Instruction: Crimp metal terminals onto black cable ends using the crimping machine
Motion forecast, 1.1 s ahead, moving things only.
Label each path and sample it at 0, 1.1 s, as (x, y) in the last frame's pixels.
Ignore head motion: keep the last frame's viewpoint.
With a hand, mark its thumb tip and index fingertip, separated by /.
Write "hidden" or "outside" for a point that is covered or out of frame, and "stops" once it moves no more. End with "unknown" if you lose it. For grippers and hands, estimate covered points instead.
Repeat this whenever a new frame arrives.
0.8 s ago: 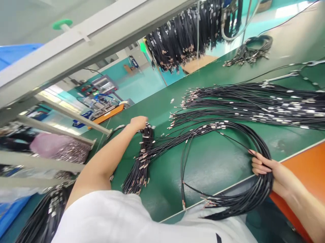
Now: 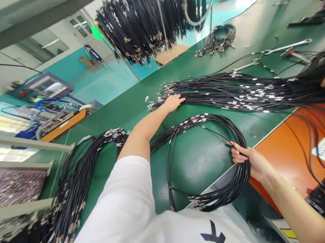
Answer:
left hand: (181, 104)/(186, 98) (180, 142)/(174, 127)

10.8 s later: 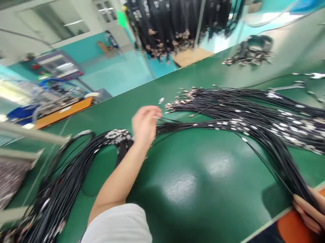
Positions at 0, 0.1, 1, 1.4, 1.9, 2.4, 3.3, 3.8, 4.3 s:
bundle of black cables: hidden (255, 131) (261, 134) (269, 140) (312, 166) (285, 154) (298, 166) stops
single black cable: hidden hidden hidden hidden hidden hidden (315, 211) outside outside
left hand: (159, 115)/(160, 113) (179, 122)/(182, 116) unknown

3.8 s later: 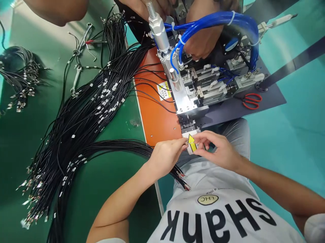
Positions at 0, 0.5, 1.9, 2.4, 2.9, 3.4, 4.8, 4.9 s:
single black cable: (170, 143) (170, 141) (169, 141) (168, 142) (168, 142) (171, 142) (158, 130) (158, 130)
left hand: (186, 148)/(189, 142) (187, 143)/(189, 143) (186, 143)/(187, 141) (185, 142)/(185, 141) (187, 141)/(186, 142) (188, 144)/(187, 141) (180, 127)/(188, 123) (180, 127)/(188, 123)
right hand: (196, 151)/(192, 140) (197, 132)/(197, 137) (188, 142)/(190, 145) (188, 143)/(189, 145) (192, 140)/(188, 139) (193, 139)/(194, 142) (195, 118)/(196, 121) (195, 118)/(196, 121)

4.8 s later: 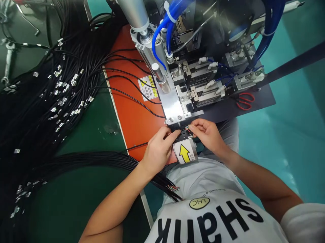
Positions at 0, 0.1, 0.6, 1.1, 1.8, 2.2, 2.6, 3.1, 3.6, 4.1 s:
single black cable: (142, 145) (143, 144) (143, 144) (142, 144) (142, 145) (142, 144) (141, 145) (135, 149) (136, 145) (134, 152)
left hand: (171, 138)/(180, 132) (171, 139)/(180, 132) (174, 139)/(182, 131) (174, 138)/(182, 131) (173, 138)/(182, 131) (173, 137)/(182, 132) (173, 138)/(181, 133) (165, 144)/(171, 134) (166, 152)/(166, 135) (164, 155)/(167, 138)
right hand: (188, 127)/(190, 129) (189, 127)/(190, 129) (189, 127)/(190, 129) (190, 126)/(190, 128) (193, 128)/(194, 129) (191, 128)/(192, 129) (194, 127)/(191, 126) (187, 126)/(190, 130) (187, 126)/(190, 130) (209, 136)/(206, 138)

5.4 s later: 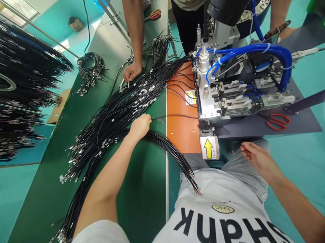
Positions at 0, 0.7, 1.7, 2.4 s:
single black cable: (155, 118) (154, 115) (171, 93) hidden
single black cable: hidden hidden (173, 143) (175, 137)
left hand: (152, 121)/(152, 123) (155, 116)/(153, 114) (182, 152)/(182, 156) (198, 142)/(201, 137)
right hand: (245, 145)/(244, 146) (249, 143)/(246, 145) (219, 145)/(218, 148) (210, 143)/(210, 141)

